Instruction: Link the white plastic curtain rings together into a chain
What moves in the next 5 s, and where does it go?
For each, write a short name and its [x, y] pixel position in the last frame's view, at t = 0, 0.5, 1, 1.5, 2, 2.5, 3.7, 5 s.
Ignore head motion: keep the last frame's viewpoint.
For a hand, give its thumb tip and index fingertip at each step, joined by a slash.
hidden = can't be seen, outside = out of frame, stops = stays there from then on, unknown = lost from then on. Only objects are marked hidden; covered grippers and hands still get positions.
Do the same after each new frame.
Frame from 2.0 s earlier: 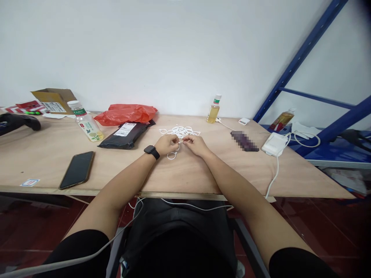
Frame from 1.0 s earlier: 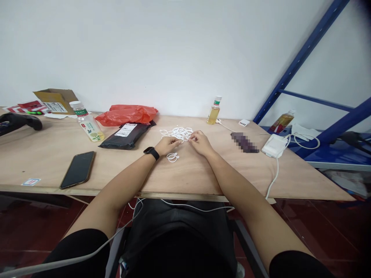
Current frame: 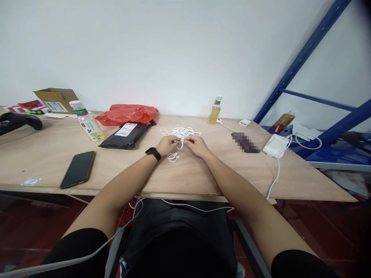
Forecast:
white plastic curtain ring: [181, 144] [182, 145] [183, 144] [182, 143] [177, 151] [176, 156] stops
white plastic curtain ring: hidden hidden hidden hidden [194, 140] [187, 142] [183, 143] [180, 155]
left hand: [181, 142]/[182, 143] [181, 144]/[186, 144] [181, 144]/[181, 144] [182, 143]/[183, 141] [178, 146]/[179, 147] [183, 147]/[182, 148] [182, 142]/[181, 143] [182, 149]/[179, 152]
right hand: [184, 141]/[182, 142] [184, 143]/[184, 143] [184, 144]/[183, 144] [184, 142]/[183, 143] [194, 141]/[193, 135] [188, 142]/[187, 143] [183, 142]/[182, 142] [193, 142]/[189, 139]

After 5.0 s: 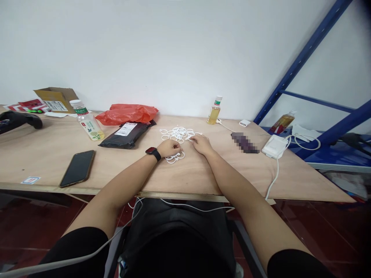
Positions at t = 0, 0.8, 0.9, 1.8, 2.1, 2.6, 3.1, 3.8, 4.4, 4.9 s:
white plastic curtain ring: [190, 139] [187, 138] [187, 139] [182, 141] [181, 141] [189, 144] [188, 143] [188, 140] [184, 142] [182, 142]
left hand: [182, 149]/[179, 151] [179, 139]/[179, 144] [179, 137]/[179, 143] [183, 142]/[182, 144] [181, 142]/[183, 141] [177, 138]/[178, 138] [178, 137]/[178, 137] [170, 133]/[169, 129] [182, 141]/[183, 140] [180, 140]/[182, 140]
right hand: [193, 142]/[189, 139] [193, 136]/[190, 133] [191, 136]/[187, 135] [182, 142]/[181, 139] [183, 139]/[184, 140] [187, 138]/[188, 140] [186, 140]/[187, 143] [189, 138]/[188, 143] [186, 139]/[185, 143] [183, 140]/[181, 141]

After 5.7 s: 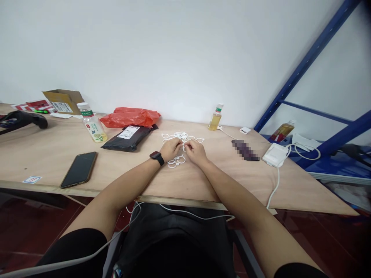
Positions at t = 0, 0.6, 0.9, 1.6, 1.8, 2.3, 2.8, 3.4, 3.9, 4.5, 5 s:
white plastic curtain ring: [183, 148] [181, 147] [185, 154] [186, 158] stops
white plastic curtain ring: hidden hidden [170, 138] [171, 138] [182, 140] [183, 145] [184, 146] [182, 152] hidden hidden hidden
white plastic curtain ring: hidden hidden hidden hidden hidden hidden hidden hidden [175, 144] [179, 141] [184, 146]
left hand: [182, 144]/[182, 146] [176, 142]/[177, 143] [169, 140]/[169, 140] [171, 138]/[171, 140] [181, 144]/[180, 145] [184, 145]/[183, 144] [185, 145]/[184, 147] [179, 145]/[179, 144] [176, 146]/[176, 145] [179, 144]/[179, 144] [184, 152]/[183, 148]
right hand: [186, 145]/[184, 147] [186, 148]/[183, 145] [183, 151]/[185, 155] [186, 146]/[184, 146] [187, 143]/[186, 138] [185, 144]/[182, 143] [183, 145]/[184, 145] [189, 149]/[187, 147] [186, 149]/[187, 152] [188, 144]/[187, 140] [186, 145]/[186, 144]

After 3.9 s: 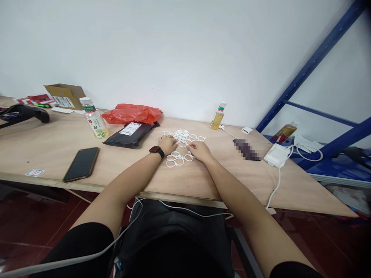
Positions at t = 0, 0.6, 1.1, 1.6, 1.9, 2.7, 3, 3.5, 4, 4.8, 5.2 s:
white plastic curtain ring: [176, 141] [181, 139] [186, 143] [185, 146] [186, 144] [193, 154] [193, 154] [193, 154] hidden hidden hidden
white plastic curtain ring: hidden hidden hidden hidden hidden [192, 142] [189, 140] [184, 142] stops
left hand: [177, 143]/[177, 142] [181, 142]/[180, 141] [186, 150]/[184, 146] [186, 143]/[186, 145] [187, 142]/[187, 142] [185, 146]/[185, 147] [182, 142]/[183, 138] [179, 140]/[179, 136] [179, 145]/[179, 144] [185, 143]/[187, 143] [185, 141]/[185, 143]
right hand: [188, 147]/[188, 150] [189, 142]/[188, 138] [188, 142]/[188, 142] [186, 144]/[187, 145] [186, 142]/[186, 142] [193, 144]/[192, 144] [190, 143]/[187, 143] [190, 142]/[186, 138] [187, 144]/[185, 142] stops

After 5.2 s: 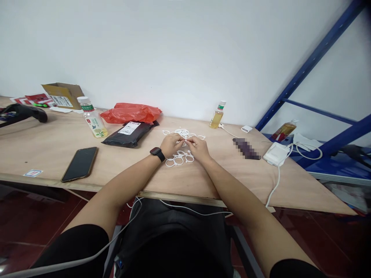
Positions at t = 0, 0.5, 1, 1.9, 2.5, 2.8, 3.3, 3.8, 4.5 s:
white plastic curtain ring: [185, 144] [185, 154] [187, 165] stops
white plastic curtain ring: hidden [175, 139] [176, 138] [184, 143] [185, 144] [184, 145] [181, 152] stops
left hand: [184, 141]/[185, 142] [176, 142]/[175, 140] [177, 139]/[177, 139] [185, 141]/[185, 143] [183, 141]/[184, 143] [183, 141]/[183, 141] [173, 141]/[170, 139] [171, 140]/[172, 140] [174, 145]/[175, 145]
right hand: [187, 141]/[185, 141] [189, 148]/[187, 150] [187, 144]/[185, 142] [188, 142]/[186, 143] [187, 142]/[184, 141] [186, 144]/[183, 142] [187, 146]/[184, 147] [187, 145]/[184, 145] [187, 144]/[184, 144]

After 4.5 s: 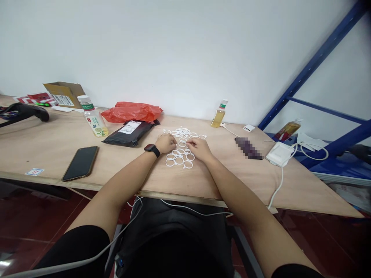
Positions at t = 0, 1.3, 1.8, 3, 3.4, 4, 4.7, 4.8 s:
white plastic curtain ring: [176, 144] [185, 145] [190, 149] hidden hidden hidden hidden hidden
white plastic curtain ring: hidden hidden hidden hidden [178, 137] [178, 141] [185, 140] [186, 140]
left hand: [175, 144]/[175, 145] [184, 143]/[184, 144] [182, 144]/[184, 146] unknown
right hand: [188, 144]/[185, 144] [188, 144]/[186, 145] [200, 140]/[196, 136] [190, 145]/[187, 144] [192, 140]/[190, 141] [190, 142]/[189, 142] [188, 142]/[186, 140] [188, 142]/[186, 139]

